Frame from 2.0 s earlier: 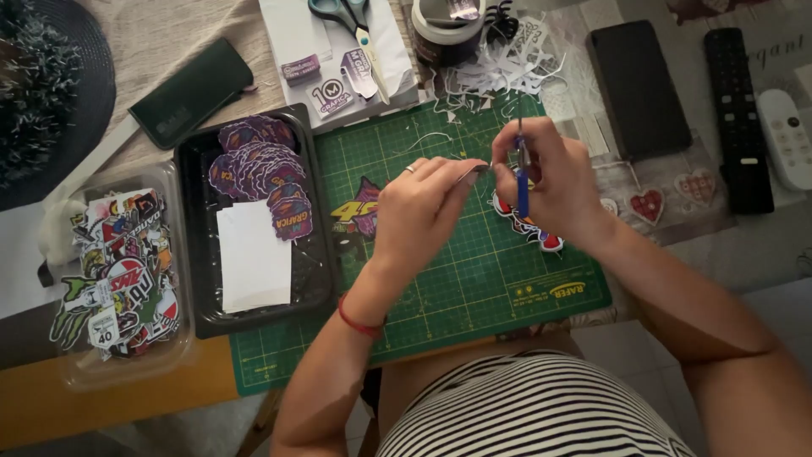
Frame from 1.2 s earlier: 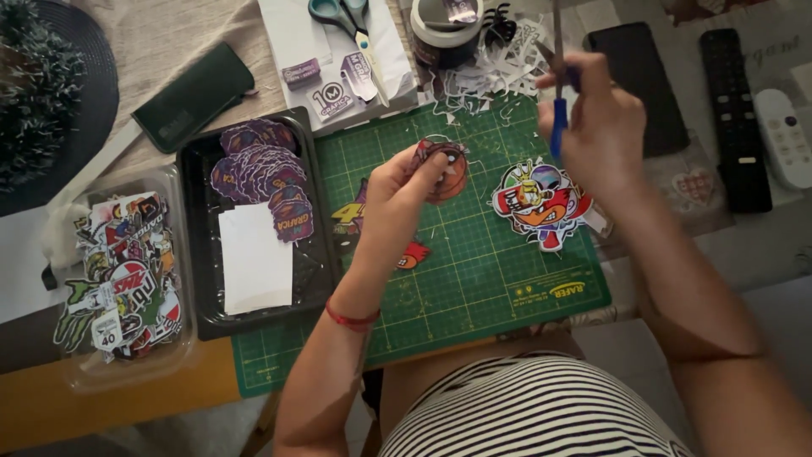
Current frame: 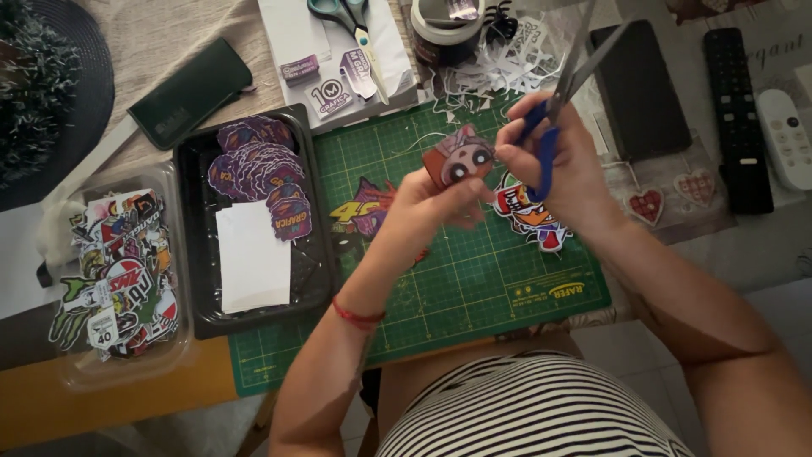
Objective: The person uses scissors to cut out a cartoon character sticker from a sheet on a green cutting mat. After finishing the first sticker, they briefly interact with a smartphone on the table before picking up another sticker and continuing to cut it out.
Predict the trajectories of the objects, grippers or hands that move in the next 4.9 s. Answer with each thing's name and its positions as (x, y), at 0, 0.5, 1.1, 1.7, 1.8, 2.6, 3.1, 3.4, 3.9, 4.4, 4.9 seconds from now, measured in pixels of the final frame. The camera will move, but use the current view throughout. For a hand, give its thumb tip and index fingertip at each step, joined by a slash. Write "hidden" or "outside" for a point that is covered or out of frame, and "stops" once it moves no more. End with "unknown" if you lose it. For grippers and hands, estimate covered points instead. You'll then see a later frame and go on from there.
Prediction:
blue-handled scissors: (556, 105) (477, 160) (464, 170) stops
orange-haired cartoon girl sticker: (459, 159) (420, 119) (426, 121) (427, 121) (426, 121) (422, 121) (425, 117) (422, 117) (431, 121) stops
left hand: (485, 185)/(484, 185) (422, 147)/(428, 167) (430, 151)/(439, 170) (428, 153)/(436, 178) (429, 150)/(438, 178) (427, 149)/(438, 169) (422, 149)/(432, 171) (420, 145)/(432, 177) (432, 152)/(440, 175) stops
right hand: (487, 145)/(503, 110) (459, 213)/(454, 182) (453, 235)/(451, 207) (454, 233)/(452, 206) (455, 232)/(453, 206) (452, 229)/(459, 214) (452, 233)/(464, 216) (453, 236)/(452, 213) (455, 237)/(452, 206) (455, 236)/(447, 201) (453, 236)/(445, 197)

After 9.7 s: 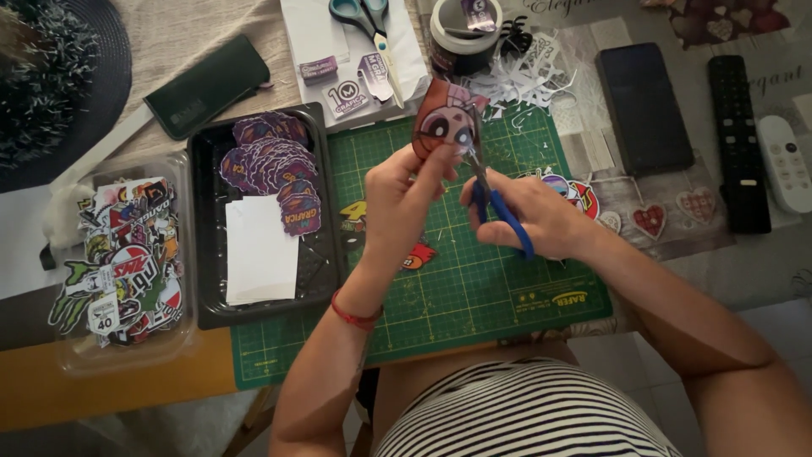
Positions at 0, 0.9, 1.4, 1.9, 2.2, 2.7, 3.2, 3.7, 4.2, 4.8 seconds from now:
right hand: (471, 235)/(465, 210) (473, 232)/(474, 216) (481, 231)/(485, 217) (477, 237)/(489, 224) (471, 238)/(472, 222) (471, 234)/(466, 214) (477, 232)/(465, 206) (475, 234)/(465, 207) (476, 232)/(464, 205) (474, 231)/(470, 211)

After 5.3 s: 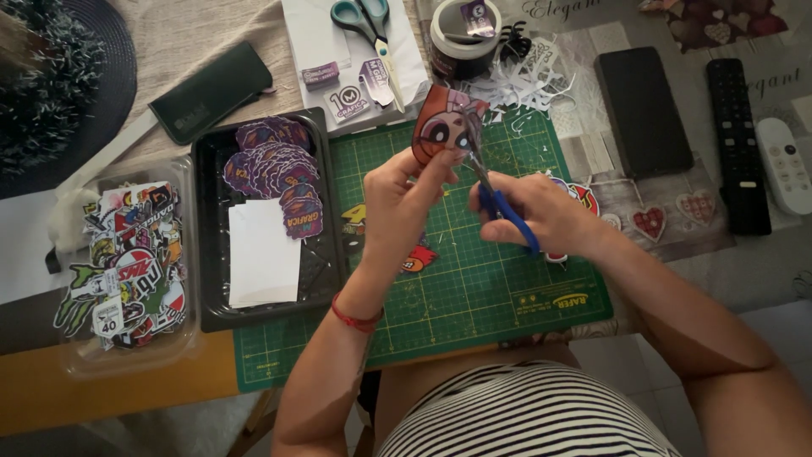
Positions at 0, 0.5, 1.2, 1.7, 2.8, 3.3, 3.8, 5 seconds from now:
blue-handled scissors: (482, 175) (484, 180) (485, 181) (486, 184) (514, 169) (528, 159) (518, 139) (491, 180)
orange-haired cartoon girl sticker: (447, 126) (447, 123) (437, 147) (411, 137) (430, 150) (421, 145) (426, 150) (388, 134)
left hand: (450, 154)/(455, 172) (447, 155)/(448, 172) (459, 164)/(453, 181) (438, 146)/(437, 163) (456, 160)/(460, 172) (449, 157)/(448, 166) (452, 159)/(451, 165) (407, 138)/(421, 172)
right hand: (477, 236)/(480, 218) (479, 235)/(489, 217) (478, 240)/(490, 222) (476, 242)/(480, 221) (489, 227)/(482, 193) (481, 218)/(482, 165) (470, 194)/(478, 138) (482, 229)/(500, 220)

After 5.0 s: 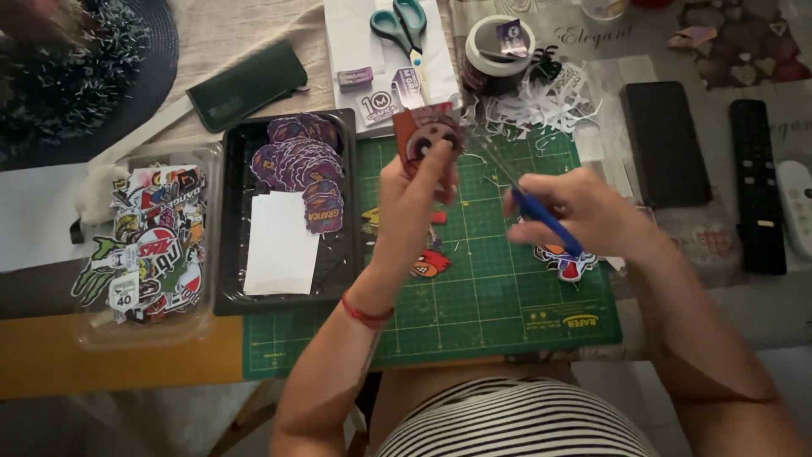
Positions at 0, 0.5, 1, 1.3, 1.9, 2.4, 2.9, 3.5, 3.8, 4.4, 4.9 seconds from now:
blue-handled scissors: (518, 190) (527, 198) (526, 197) (526, 197) (574, 140) (565, 152) (561, 157) (547, 161) (524, 197) stops
orange-haired cartoon girl sticker: (428, 137) (418, 135) (416, 134) (421, 136) (456, 151) (466, 155) (472, 159) (466, 155) (427, 134) (419, 131) (421, 131)
left hand: (445, 142)/(453, 175) (434, 144)/(443, 168) (432, 143)/(441, 165) (436, 144)/(444, 167) (470, 157)/(482, 182) (477, 160)/(495, 188) (481, 163)/(497, 190) (475, 163)/(487, 189) (438, 141)/(442, 169) (431, 141)/(433, 165) (434, 142)/(432, 164)
right hand: (505, 236)/(522, 230) (533, 243)/(536, 246) (532, 243)/(533, 243) (530, 243)/(533, 245) (514, 188)/(529, 148) (506, 183)/(523, 154) (507, 181)/(526, 155) (502, 204)/(515, 172) (523, 255)/(542, 244) (534, 253)/(534, 244) (532, 251)/(534, 243)

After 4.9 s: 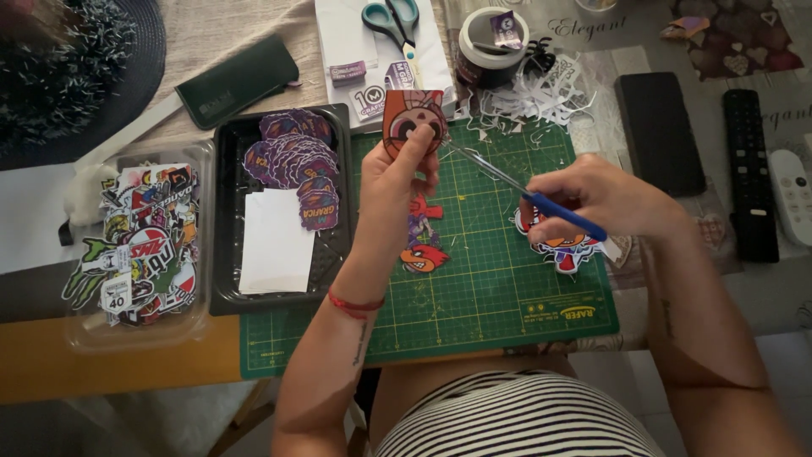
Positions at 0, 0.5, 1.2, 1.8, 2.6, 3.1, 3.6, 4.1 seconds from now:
blue-handled scissors: (520, 189) (564, 146) stops
orange-haired cartoon girl sticker: (414, 122) (452, 141) (473, 154) stops
left hand: (427, 132)/(426, 156) (461, 147)/(468, 175) (479, 160)/(488, 188) stops
right hand: (530, 242)/(531, 234) (506, 188)/(520, 161) (497, 178)/(525, 144) stops

